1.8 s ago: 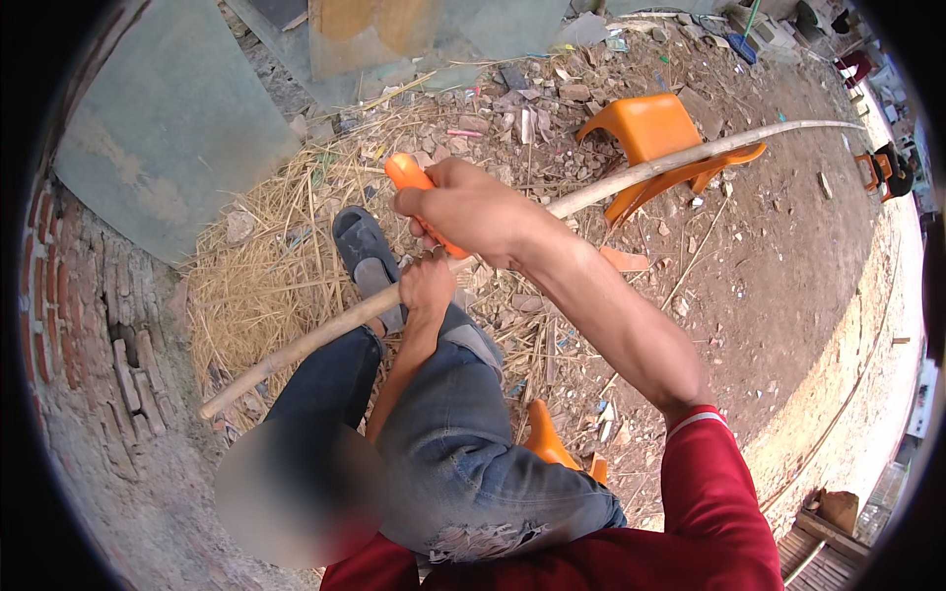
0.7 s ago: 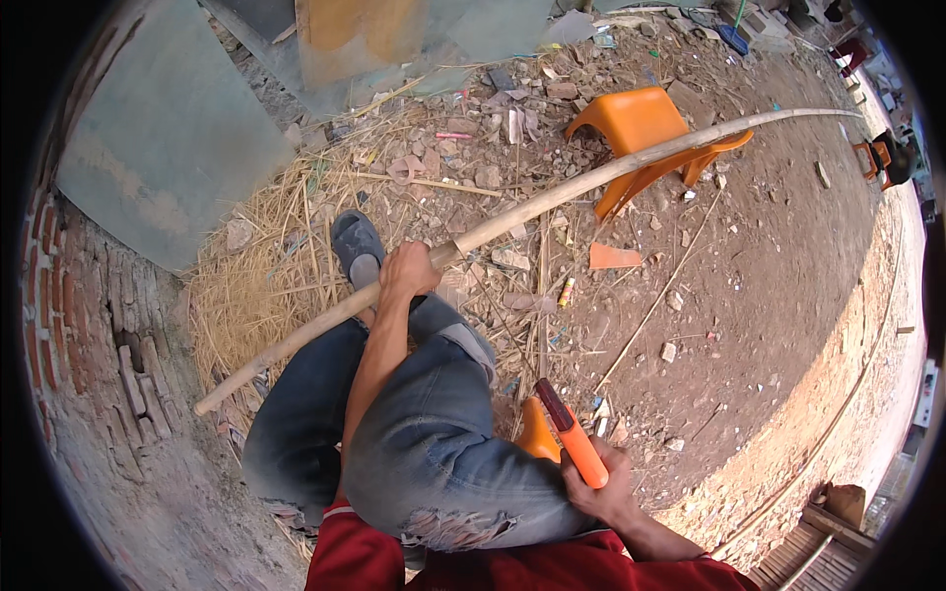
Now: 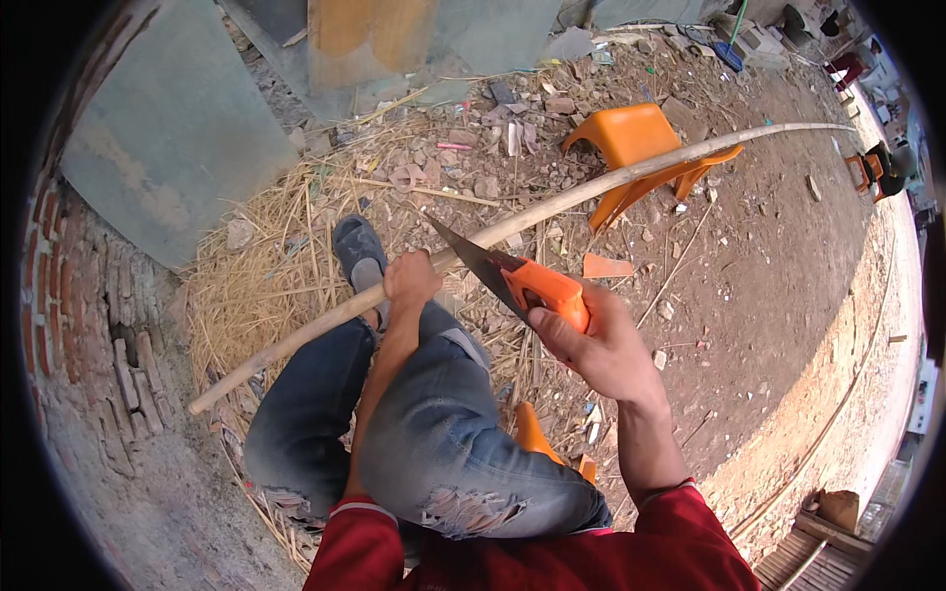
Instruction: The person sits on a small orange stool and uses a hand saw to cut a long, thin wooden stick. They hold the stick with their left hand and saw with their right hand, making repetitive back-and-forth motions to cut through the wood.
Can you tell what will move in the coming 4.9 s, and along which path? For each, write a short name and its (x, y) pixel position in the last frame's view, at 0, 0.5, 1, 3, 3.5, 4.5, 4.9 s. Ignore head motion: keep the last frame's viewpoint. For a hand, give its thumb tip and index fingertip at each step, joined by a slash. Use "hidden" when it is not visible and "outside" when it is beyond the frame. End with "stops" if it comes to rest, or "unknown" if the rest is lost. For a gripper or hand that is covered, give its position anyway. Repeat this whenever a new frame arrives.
hand saw with orange handle: (506, 278) (447, 147) (418, 168) (503, 334) (495, 323) (495, 328) (507, 328)
long thin wooden stick: (520, 222) (524, 223) (519, 224) (512, 206) stops
left hand: (434, 275)/(425, 267) (430, 272)/(424, 267) (429, 277)/(420, 265) (421, 254)/(407, 241) (423, 251)/(406, 233) (417, 245)/(411, 229) (415, 244)/(414, 228)
right hand: (534, 317)/(535, 308) (416, 52)/(424, 58) (353, 92)/(356, 101) (528, 423)/(530, 429) (523, 419)/(522, 421) (531, 431)/(528, 430) (554, 440)/(556, 436)

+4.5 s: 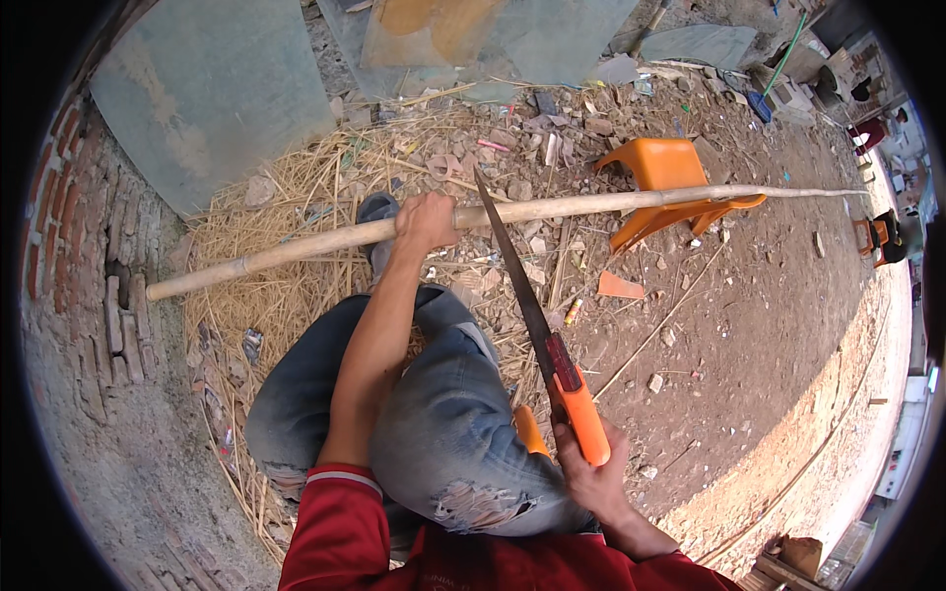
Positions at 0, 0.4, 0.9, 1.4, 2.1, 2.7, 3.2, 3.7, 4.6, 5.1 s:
hand saw with orange handle: (535, 322) (549, 323) (550, 318) (504, 212) (513, 278) (526, 315) (522, 318) (517, 266) (520, 285) (509, 264)
right hand: (557, 427)/(553, 425) (581, 436)/(581, 433) (588, 427)/(587, 421) (522, 278)/(523, 287) (529, 363)/(530, 363) (545, 412)/(543, 414) (543, 418)/(539, 417) (542, 354)/(539, 349) (548, 378)/(542, 375) (533, 353)/(530, 357)

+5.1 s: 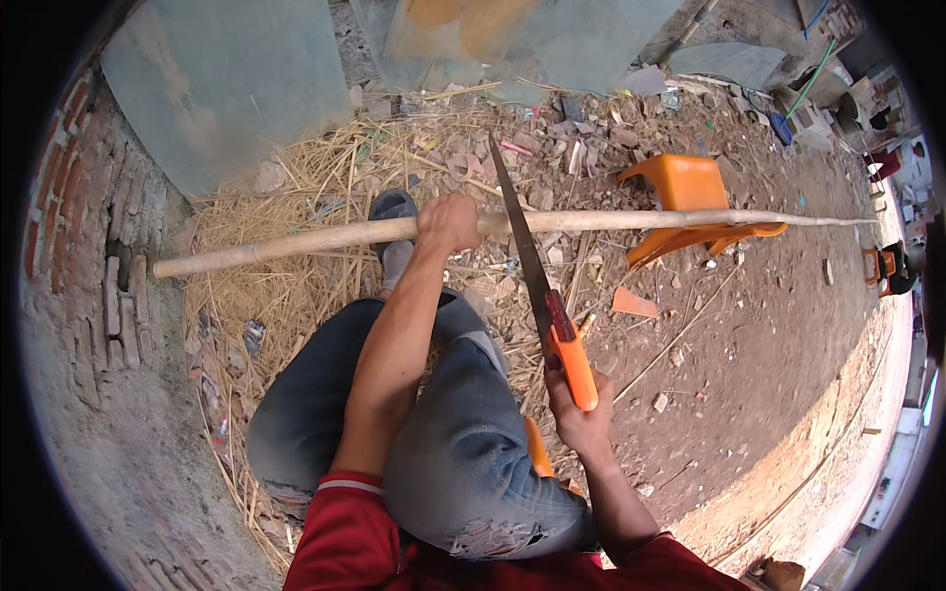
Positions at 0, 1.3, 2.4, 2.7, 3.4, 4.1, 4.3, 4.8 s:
hand saw with orange handle: (537, 281) (533, 241) (542, 302) (527, 222) (532, 280) (538, 231) (532, 237) (541, 285)
left hand: (469, 236)/(461, 221) (469, 242)/(460, 226) (471, 240)/(466, 226) (471, 240)/(468, 225) (465, 237)/(461, 225) (482, 248)/(479, 236) (465, 233)/(462, 220) (468, 234)/(462, 222)
right hand: (553, 375)/(550, 378) (529, 341)/(540, 343) (557, 406)/(553, 418) (545, 297)/(543, 318) (538, 377)/(539, 393) (542, 317)/(541, 335) (551, 318)/(548, 338) (556, 372)/(560, 390)

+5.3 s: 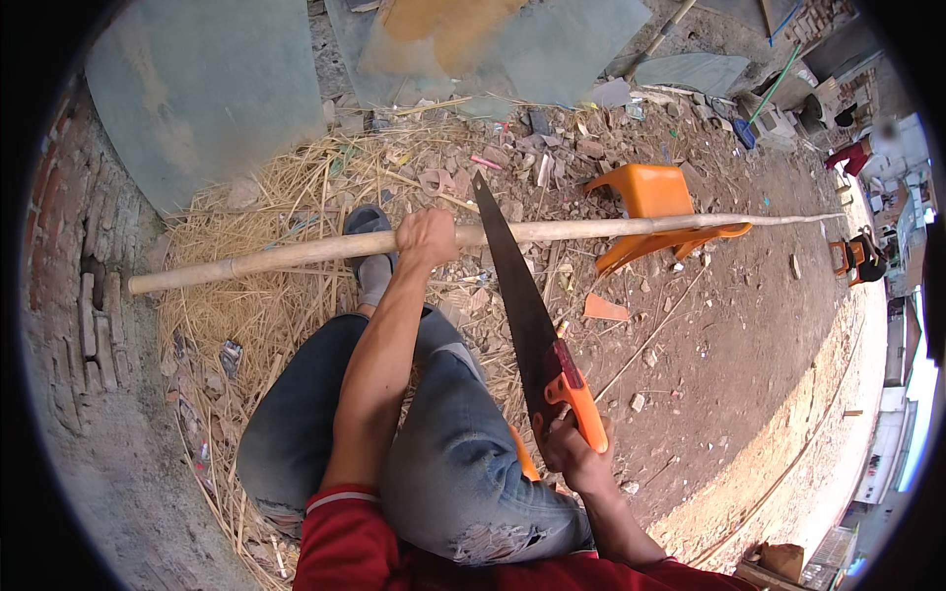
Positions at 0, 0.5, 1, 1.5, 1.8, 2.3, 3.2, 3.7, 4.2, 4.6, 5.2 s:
hand saw with orange handle: (534, 332) (527, 335) (513, 315) (583, 281) (527, 286) (542, 309) (532, 319) (534, 323) (537, 332) (517, 250) (479, 217)
long thin wooden stick: (541, 230) (544, 233) (533, 232) (530, 237) (547, 236) (543, 240) (545, 241) (538, 238) (538, 239) (549, 245) (528, 245)
left hand: (443, 247)/(442, 237) (450, 253)/(446, 243) (436, 253)/(432, 242) (443, 254)/(438, 244) (447, 253)/(440, 241) (444, 255)/(439, 245) (458, 264)/(444, 244) (438, 270)/(420, 243) (434, 269)/(419, 245) (429, 267)/(426, 257) (409, 273)/(404, 263)
right hand: (552, 410)/(552, 428) (541, 423)/(536, 438) (526, 414)/(525, 418) (601, 392)/(612, 414) (543, 370)/(550, 394) (555, 406)/(563, 421) (546, 424)/(555, 433) (558, 420)/(555, 413) (578, 440)/(567, 445) (557, 314)/(547, 339) (498, 264)/(493, 296)

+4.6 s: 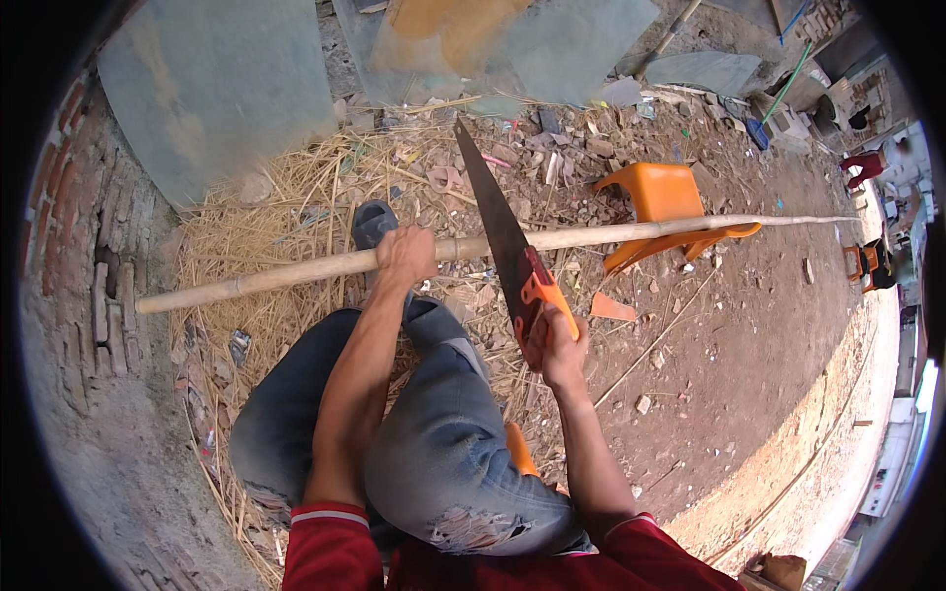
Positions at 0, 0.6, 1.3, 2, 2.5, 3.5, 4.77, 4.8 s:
hand saw with orange handle: (508, 244) (469, 210) (534, 264) (513, 249) (507, 237) (529, 279) (511, 261) (502, 242)
long thin wooden stick: (544, 239) (523, 239) (544, 233) (544, 241) (544, 237) (538, 228) stops
left hand: (423, 261)/(421, 251) (404, 267)/(399, 257) (415, 254)/(411, 241) (426, 263)/(422, 252) (419, 260)/(414, 248) (415, 250)/(410, 236) (423, 255)/(415, 243) (425, 259)/(417, 247)
right hand: (549, 308)/(539, 334) (488, 258)/(484, 291) (561, 354)/(549, 365) (553, 321)/(547, 340) (540, 267)/(529, 274) (562, 370)/(544, 379) (522, 335)/(515, 349) (516, 328)/(511, 344)

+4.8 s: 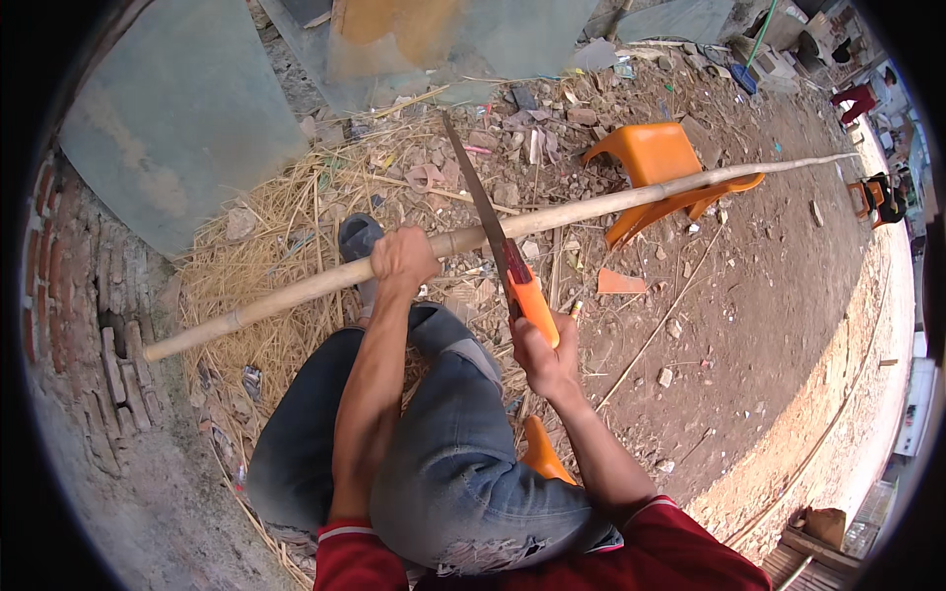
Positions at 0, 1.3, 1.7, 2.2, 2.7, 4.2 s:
hand saw with orange handle: (497, 239) (532, 312) (502, 245) (523, 233) (544, 63) (512, 279)
long thin wooden stick: (534, 222) (539, 219) (535, 219) (546, 220) (512, 240) (529, 217)
right hand: (523, 328)/(520, 345) (562, 412)/(559, 413) (530, 329)/(534, 339) (557, 265)/(557, 280) (522, 87)/(520, 93) (533, 370)/(533, 371)

